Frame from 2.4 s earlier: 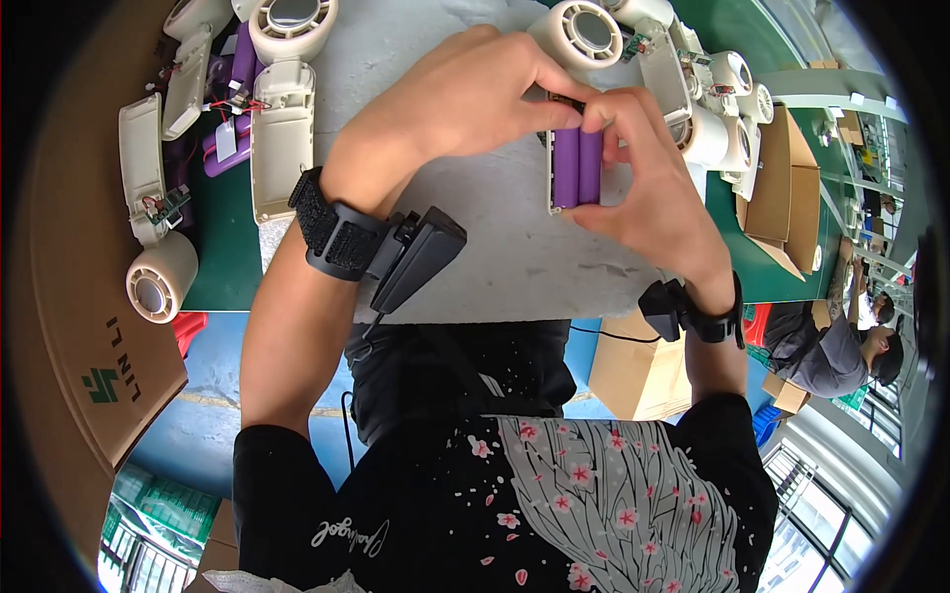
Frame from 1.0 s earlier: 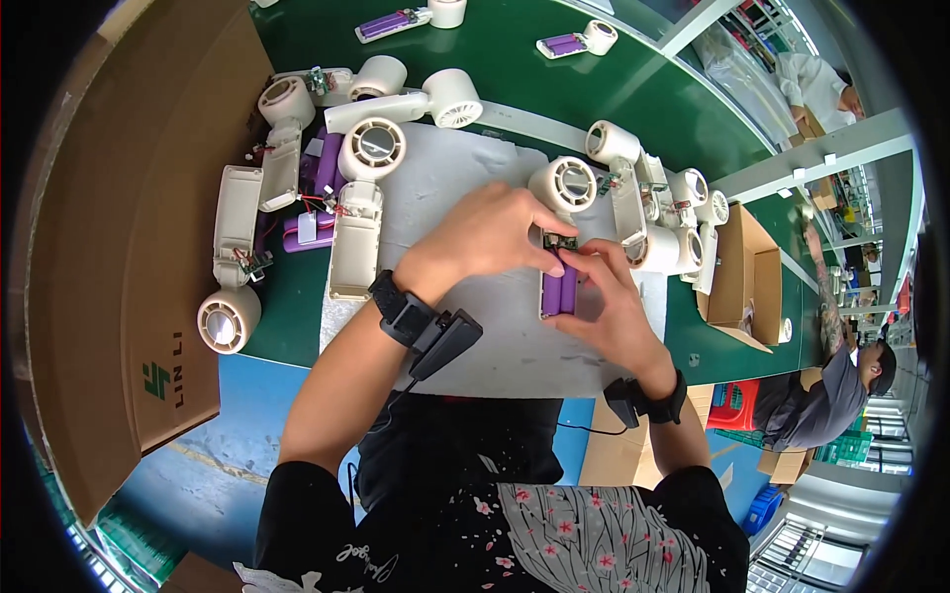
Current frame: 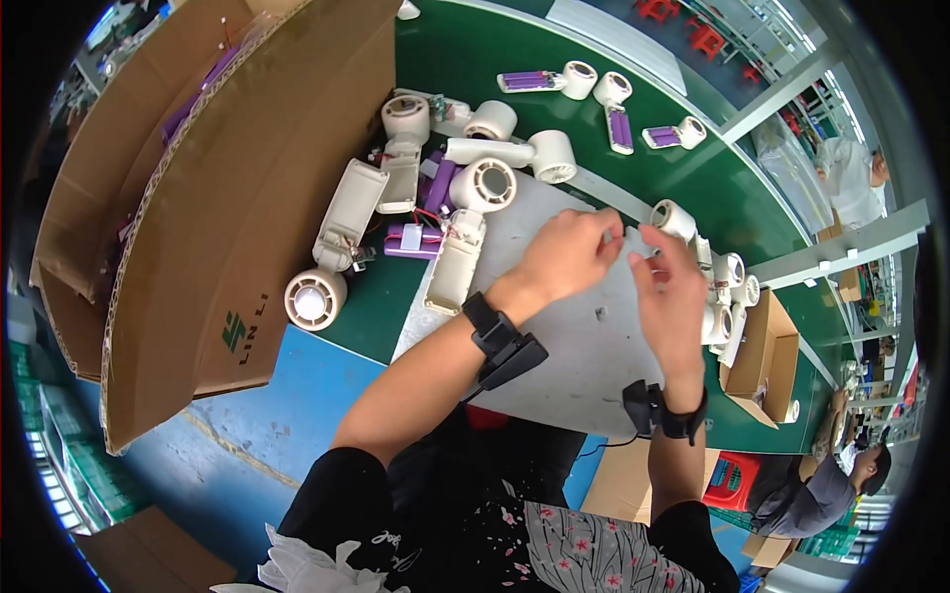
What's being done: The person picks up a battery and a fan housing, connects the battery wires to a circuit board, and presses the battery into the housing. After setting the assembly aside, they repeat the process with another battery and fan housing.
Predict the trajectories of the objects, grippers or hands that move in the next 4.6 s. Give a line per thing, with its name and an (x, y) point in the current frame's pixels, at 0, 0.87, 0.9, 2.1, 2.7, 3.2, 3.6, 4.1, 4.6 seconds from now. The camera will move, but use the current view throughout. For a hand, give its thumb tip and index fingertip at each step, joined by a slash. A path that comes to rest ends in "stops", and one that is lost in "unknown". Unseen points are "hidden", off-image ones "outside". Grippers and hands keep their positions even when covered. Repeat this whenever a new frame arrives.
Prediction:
white fan housing: (466, 233) (595, 245) (605, 249) (642, 286) (647, 320) (641, 316) (647, 319) (647, 293) (649, 293)
white fan housing: (407, 9) (407, 9) (407, 9) (407, 9) (407, 9) (407, 9) (472, 24) (617, 83) (474, 181)
left hand: (612, 252)/(610, 237) (645, 397)/(636, 391) (651, 386)/(642, 381) (621, 310)/(632, 289) (638, 329)/(643, 310) (633, 323)/(633, 306) (637, 325)/(643, 311) (636, 313)/(642, 305) (635, 302)/(640, 299)
right hand: (627, 262)/(638, 226) (600, 232)/(588, 190) (611, 238)/(599, 198) (663, 257)/(646, 221) (482, 51)/(482, 30) (487, 55)/(484, 33) (504, 66)/(509, 54) (679, 57)/(686, 69) (599, 144)/(610, 161)

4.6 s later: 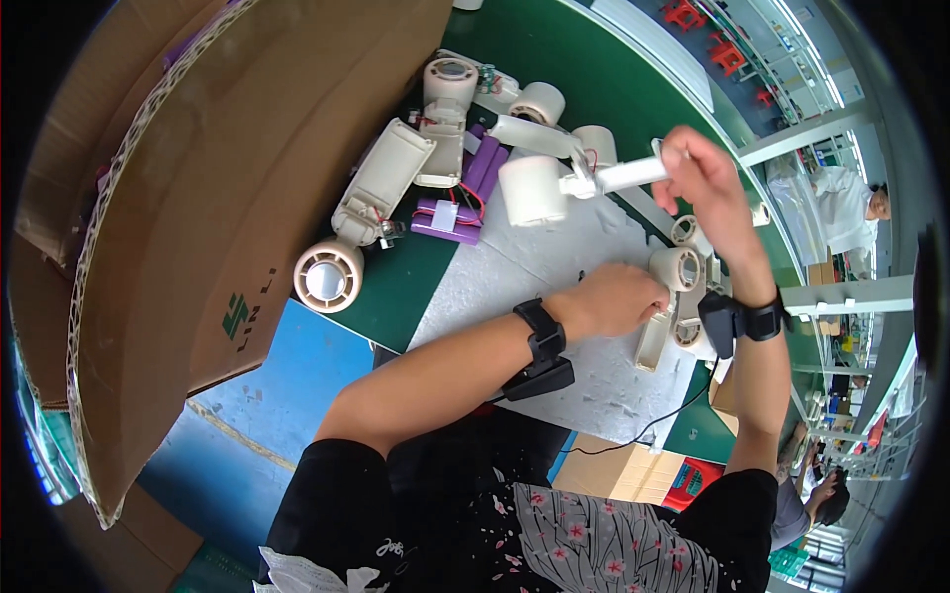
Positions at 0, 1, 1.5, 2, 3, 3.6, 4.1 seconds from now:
white fan housing: (663, 304) (651, 334) (649, 342) (646, 352) (642, 309) (633, 297) (628, 294)
purple battery pack: (447, 221) (447, 221) (447, 221) (444, 221) hidden (649, 319) (650, 323)
left hand: (649, 310)/(653, 308) (642, 316)/(649, 310) (649, 306)/(659, 287) (645, 296)/(652, 277) (629, 304)/(630, 294) (615, 292)/(619, 281) (609, 291)/(618, 280)
right hand: (661, 156)/(666, 175) (608, 225)/(620, 207) (490, 236)/(497, 203) (469, 213)/(482, 209) (671, 308)/(670, 319) (631, 303)/(648, 308) (633, 308)/(644, 308)

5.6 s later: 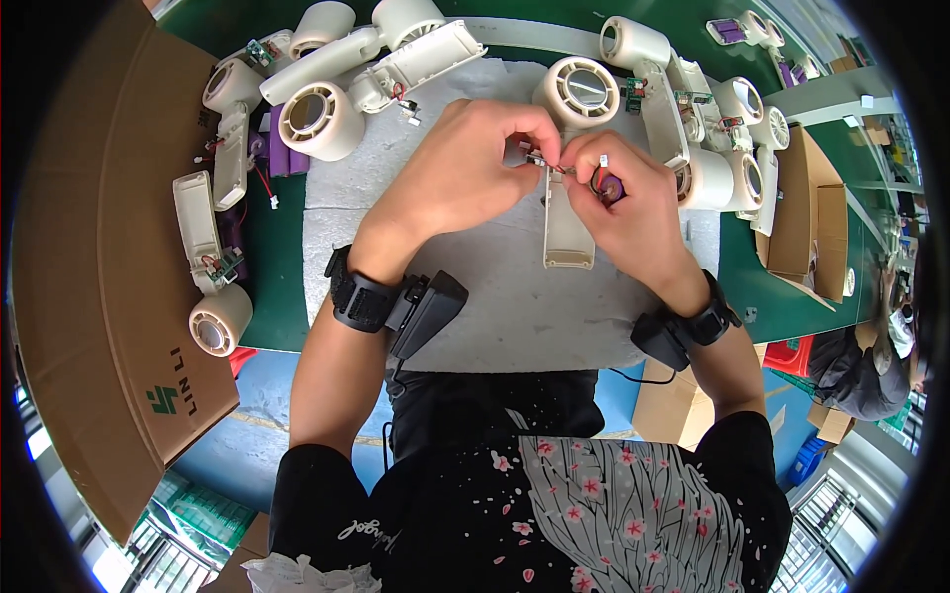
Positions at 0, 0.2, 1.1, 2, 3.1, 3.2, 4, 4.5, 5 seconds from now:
purple battery pack: (610, 188) (612, 185) (611, 186) (606, 196) (610, 194) (611, 194) (608, 202) (602, 205) (600, 206)
left hand: (532, 170)/(543, 156) (533, 170)/(548, 157) (540, 171)/(559, 159) (536, 178)/(554, 163) (532, 174)/(547, 160) (533, 174)/(549, 161) (522, 168)/(548, 160) (518, 177)/(542, 173) (527, 192)/(545, 174)
right hand: (571, 180)/(591, 177) (572, 179)/(593, 178) (565, 182)/(593, 183) (565, 194)/(593, 192) (565, 188)/(595, 189) (564, 189)/(596, 190) (561, 201)/(588, 199) (561, 204)/(587, 202) (560, 200)/(582, 196)

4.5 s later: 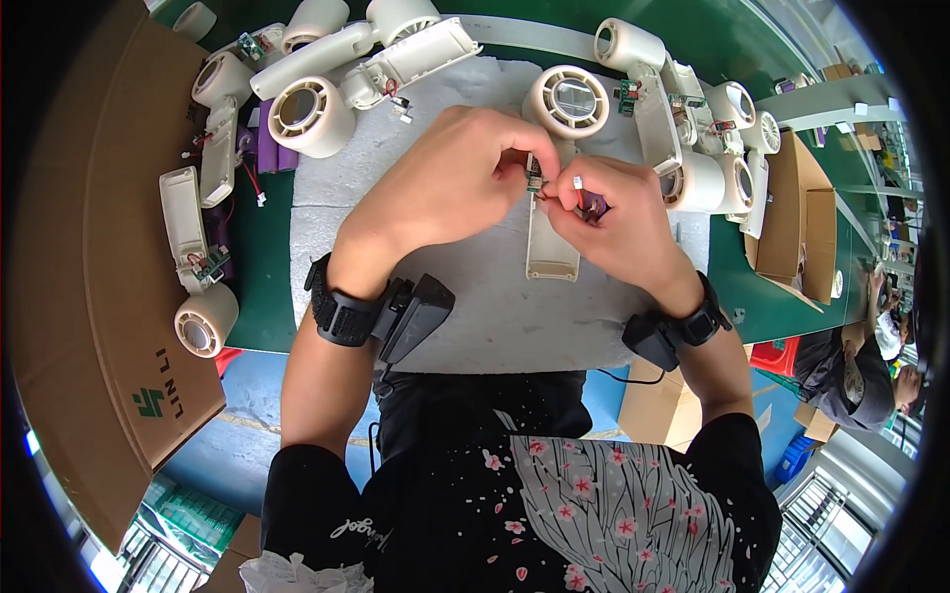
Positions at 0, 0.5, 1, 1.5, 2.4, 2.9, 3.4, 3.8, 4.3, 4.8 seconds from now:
purple battery pack: (592, 206) (590, 207) (610, 207) (591, 220) (610, 194) (612, 195) (606, 199) stops
left hand: (508, 176)/(532, 173) (517, 192)/(536, 174) (527, 189)/(538, 172) (542, 198)/(551, 178) (547, 162)/(521, 173) (527, 189)/(524, 172) (523, 186)/(537, 148) (520, 187)/(534, 149) (527, 190)/(532, 152) (526, 183)/(539, 149)
right hand: (551, 204)/(577, 203) (550, 200)/(572, 197) (578, 194)/(567, 184) (566, 207)/(562, 201) (560, 176)/(559, 159) (560, 178)/(559, 169) (556, 185)/(557, 180) (557, 183)/(563, 182) stops

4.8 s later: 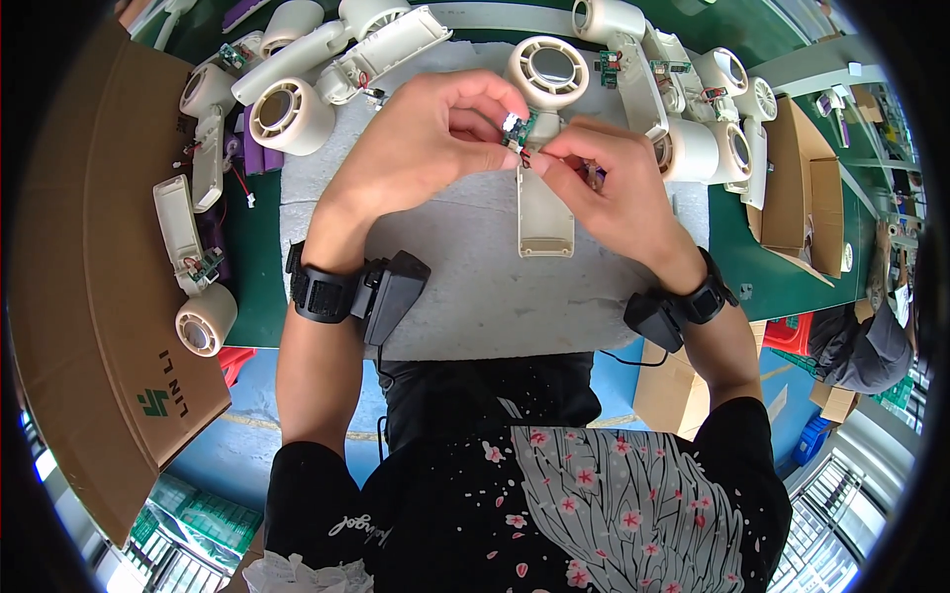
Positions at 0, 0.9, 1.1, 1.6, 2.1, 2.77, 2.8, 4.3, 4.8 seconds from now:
purple battery pack: (594, 175) (595, 162) (596, 161) (594, 159) (593, 158) (599, 154) (599, 154) (595, 163) (594, 167)
left hand: (509, 162)/(519, 127) (513, 150)/(541, 115) (509, 147)/(532, 117) (516, 153)/(531, 127) (510, 151)/(535, 128) (526, 167)/(542, 123) (524, 167)/(539, 123) (516, 171)/(533, 117) (520, 166)/(541, 121)
right hand: (539, 162)/(549, 162) (541, 150)/(563, 117) (539, 149)/(563, 117) (540, 151)/(553, 115) (542, 149)/(550, 115) (541, 144)/(551, 124) (541, 143)/(550, 125) (555, 151)/(557, 131) (552, 156)/(555, 137)

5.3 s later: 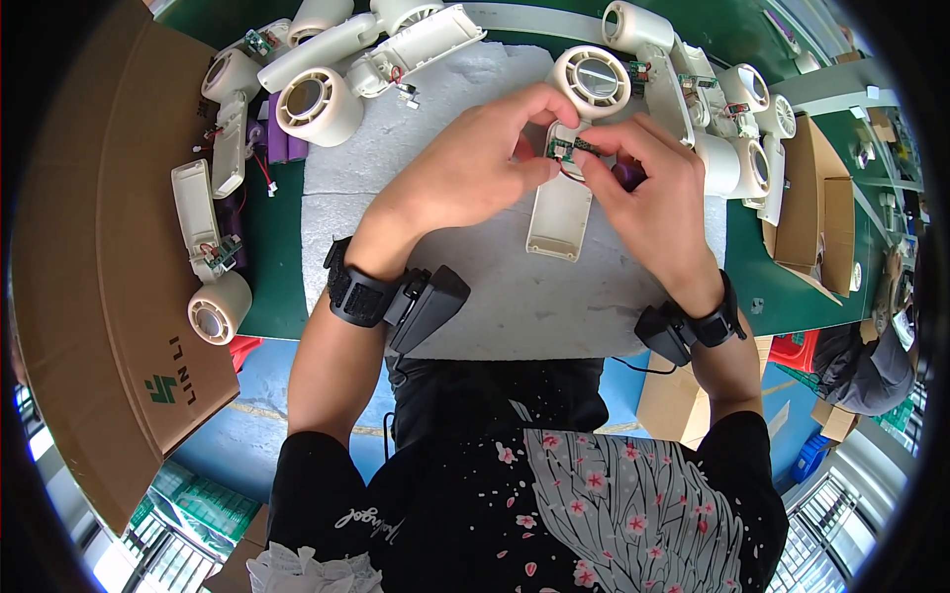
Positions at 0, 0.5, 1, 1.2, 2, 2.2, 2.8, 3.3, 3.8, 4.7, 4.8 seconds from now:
white fan housing: (570, 156) (571, 156) (571, 156) (572, 156) (571, 156) (571, 156) (566, 160) (556, 138) (560, 133) (573, 141) (571, 143)
purple battery pack: (628, 173) (629, 175) (629, 177) (629, 178) (628, 178) (628, 178) (621, 174) (607, 191) (621, 201) (620, 188) (618, 188)
left hand: (549, 170)/(570, 130) (557, 171)/(568, 129) (557, 170)/(570, 126) (556, 171)/(571, 126) (562, 150)/(569, 126) (562, 150)/(566, 129) (550, 154)/(574, 148) (529, 144)/(569, 127) (543, 157)/(574, 130) (551, 153)/(581, 128) (551, 155)/(580, 130)
right hand: (584, 155)/(589, 139) (584, 156)/(587, 138) (584, 158)/(588, 140) (584, 158)/(588, 140) (583, 160)/(583, 137) (583, 155)/(585, 132) (576, 160)/(591, 154) (583, 201)/(582, 125) (624, 225)/(616, 162) (638, 200)/(641, 188) (636, 200)/(640, 193)

